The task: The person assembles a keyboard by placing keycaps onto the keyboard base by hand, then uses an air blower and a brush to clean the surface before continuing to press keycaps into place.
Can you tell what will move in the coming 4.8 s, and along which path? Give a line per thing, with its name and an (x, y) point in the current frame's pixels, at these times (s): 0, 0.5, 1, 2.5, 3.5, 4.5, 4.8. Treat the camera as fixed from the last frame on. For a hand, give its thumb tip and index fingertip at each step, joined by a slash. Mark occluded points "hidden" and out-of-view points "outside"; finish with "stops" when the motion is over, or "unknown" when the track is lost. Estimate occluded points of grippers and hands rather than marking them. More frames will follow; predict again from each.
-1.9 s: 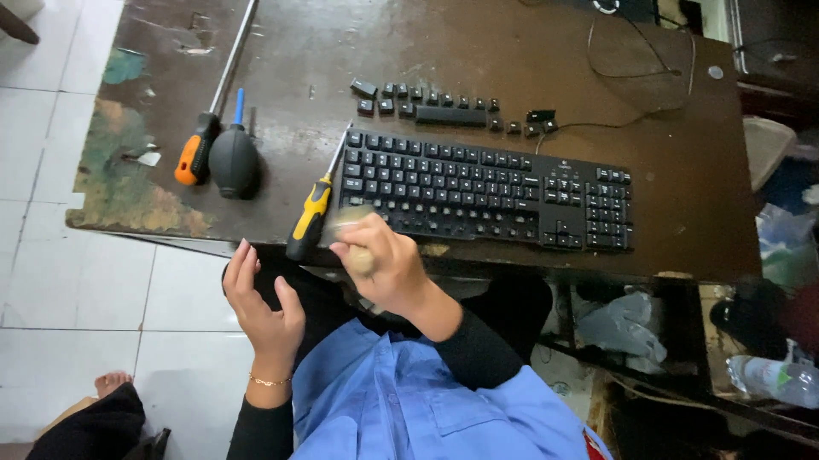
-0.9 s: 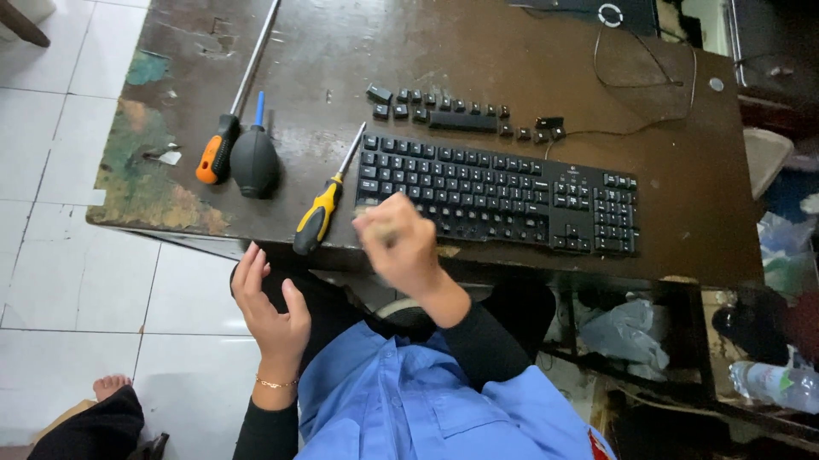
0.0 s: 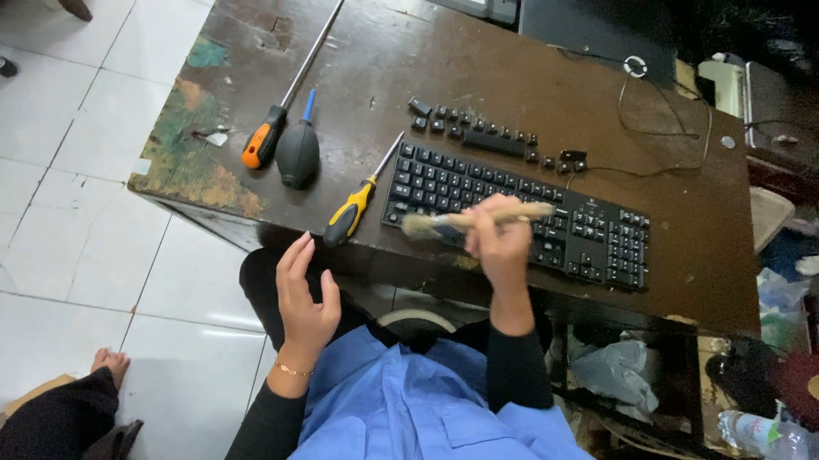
wooden-handled paintbrush: (471, 218) (592, 263) (582, 265) (372, 268) (336, 140) (331, 156) (331, 156)
wide black keycap: (420, 106) (420, 106) (420, 106) (420, 106) (420, 106) (420, 194) (420, 216)
left hand: (324, 268)/(310, 241) (322, 271)/(314, 254) (345, 276)/(344, 261) (358, 273)/(379, 253) (329, 158)/(329, 154) (393, 158)/(406, 147) (387, 233)/(398, 226)
right hand: (477, 209)/(475, 213) (592, 256)/(597, 263) (574, 262)/(574, 272) (371, 306)/(365, 287) (530, 266)/(531, 250) (504, 257)/(500, 244) (417, 241)/(415, 226)

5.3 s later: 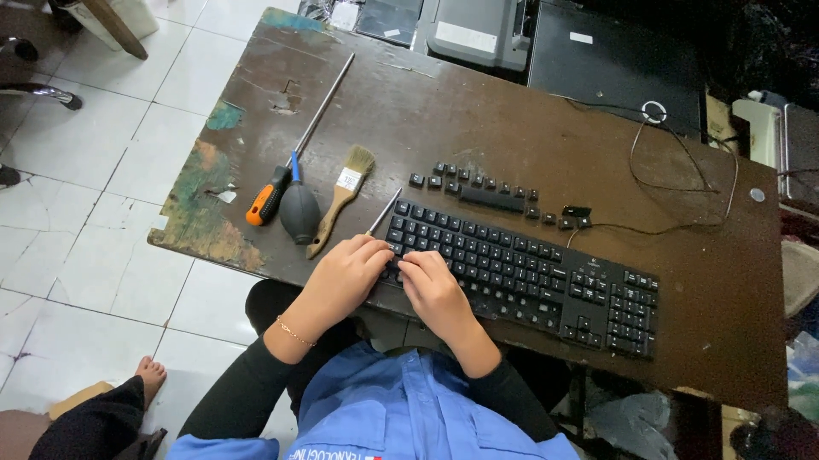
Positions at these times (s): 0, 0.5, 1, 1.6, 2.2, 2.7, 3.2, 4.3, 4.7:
small black keycap: (439, 167) (439, 167) (439, 167) (439, 167) (439, 167) (445, 153) (450, 139) (404, 263) (405, 265)
left hand: (383, 265)/(386, 261) (378, 273)/(386, 262) (376, 281)/(384, 261) (376, 277)/(383, 262) (393, 300)/(394, 269) (392, 317)/(396, 291) (393, 316)/(398, 292) (393, 309)/(399, 278) (397, 310)/(407, 279)
right hand: (404, 272)/(398, 265) (402, 270)/(397, 263) (393, 285)/(393, 262) (390, 281)/(391, 262) (449, 204)/(435, 197) (447, 164)/(431, 157) (455, 145)/(446, 140) (409, 274)/(405, 268) (408, 280)/(405, 271)

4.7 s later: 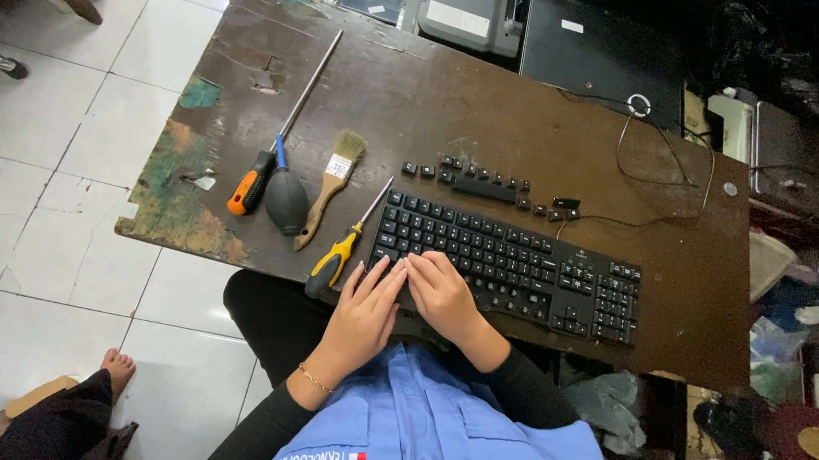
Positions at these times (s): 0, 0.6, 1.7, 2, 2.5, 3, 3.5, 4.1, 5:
small black keycap: (445, 160) (445, 160) (447, 157) (443, 154) (429, 254) (422, 257) stops
right hand: (407, 272)/(404, 263) (408, 272)/(402, 262) (450, 167)/(446, 155) (444, 166)/(435, 153) (429, 265)/(428, 246) (423, 269)/(417, 263) (420, 270)/(418, 264) (423, 272)/(418, 266) (437, 276)/(424, 272)

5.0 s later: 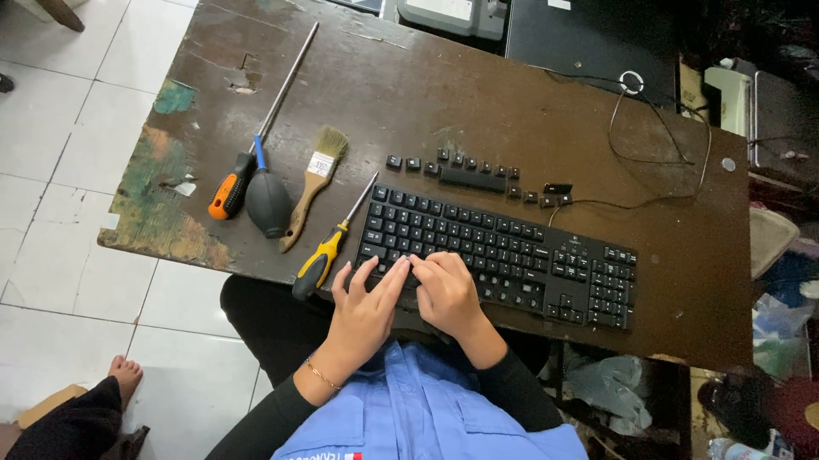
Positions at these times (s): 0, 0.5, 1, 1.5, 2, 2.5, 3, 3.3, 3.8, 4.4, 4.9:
small black keycap: (443, 155) (443, 155) (443, 155) (443, 155) (448, 152) (433, 183) (423, 260) stops
left hand: (388, 298)/(407, 266) (384, 297)/(407, 271) (392, 290)/(393, 259) (412, 293)/(412, 261) (411, 293)/(391, 253) (411, 291)/(389, 248) (413, 291)/(392, 248) (413, 291)/(391, 249) (412, 292)/(390, 250) (409, 294)/(417, 268) (408, 293)/(419, 269)
right hand: (426, 274)/(412, 271) (412, 274)/(405, 275) (452, 260)/(431, 262) (451, 232)/(434, 227) (449, 165)/(446, 148) (433, 195)/(431, 183) (428, 273)/(421, 272) stops

